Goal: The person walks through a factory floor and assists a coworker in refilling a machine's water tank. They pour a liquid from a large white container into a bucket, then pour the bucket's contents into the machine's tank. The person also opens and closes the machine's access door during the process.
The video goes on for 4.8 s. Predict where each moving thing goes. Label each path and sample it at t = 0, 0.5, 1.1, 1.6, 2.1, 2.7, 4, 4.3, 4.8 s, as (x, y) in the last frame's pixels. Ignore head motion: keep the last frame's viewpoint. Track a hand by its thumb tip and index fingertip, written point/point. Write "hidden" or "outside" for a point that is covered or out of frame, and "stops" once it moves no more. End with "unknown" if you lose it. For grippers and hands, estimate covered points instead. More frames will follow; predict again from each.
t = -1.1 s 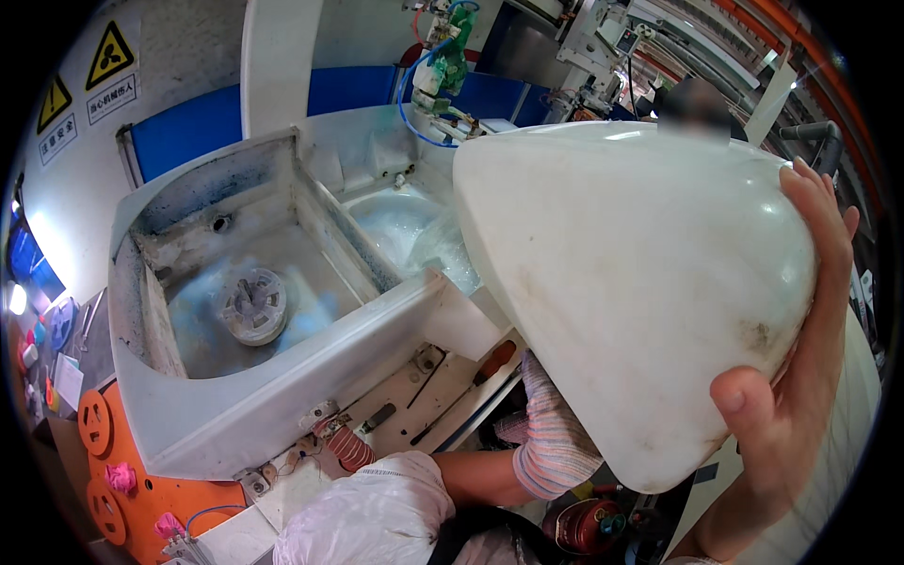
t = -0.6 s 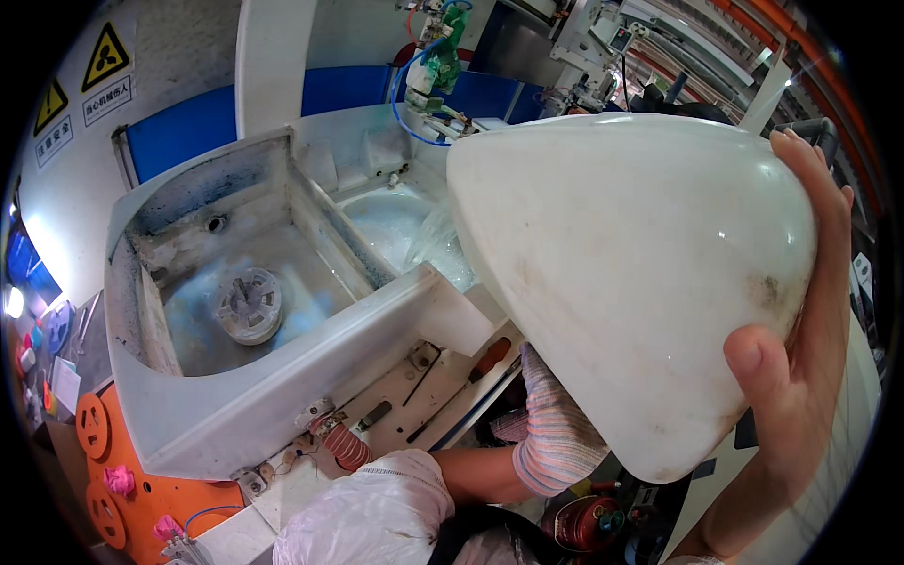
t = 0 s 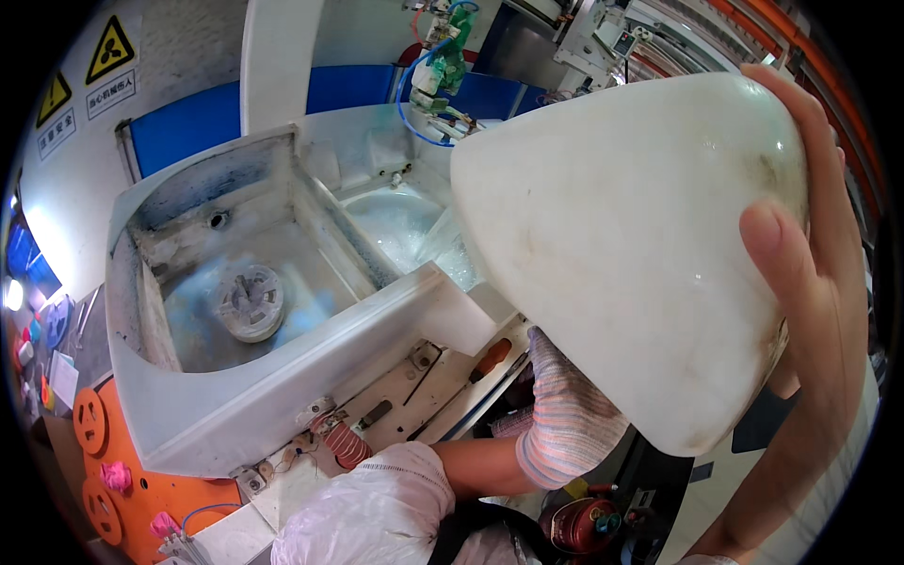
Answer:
large white plastic container: (643, 240) (634, 192) (633, 155) (633, 148) (624, 311) stops
left hand: (542, 322)/(616, 306) (535, 291)/(618, 272) (549, 280)/(608, 250) (573, 333)/(617, 308) (560, 446)/(587, 424) (518, 521)/(519, 509) (429, 513)/(430, 496) (448, 468)/(449, 448) (420, 459)/(401, 439)
right hand: (733, 213)/(768, 84) (735, 193)/(762, 106) (735, 270)/(765, 183) (808, 420)/(843, 317) (596, 474)/(592, 459) (499, 510)/(499, 502) (503, 558)/(510, 554) (531, 491)/(536, 486) (514, 425)/(513, 418)

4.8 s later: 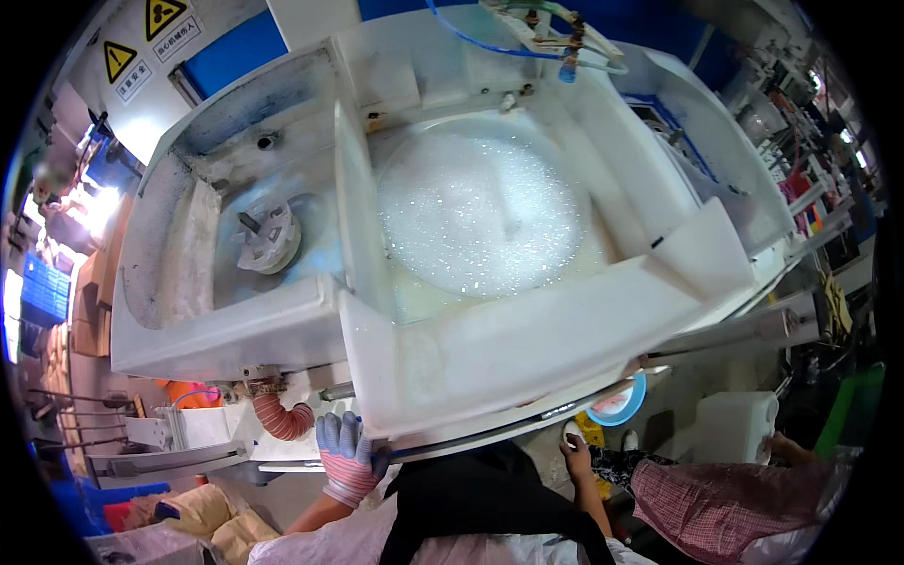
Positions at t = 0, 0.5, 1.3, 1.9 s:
right hand: (561, 444)/(567, 434) (570, 427)/(570, 424) (567, 408)/(569, 404) (566, 414)/(569, 407)

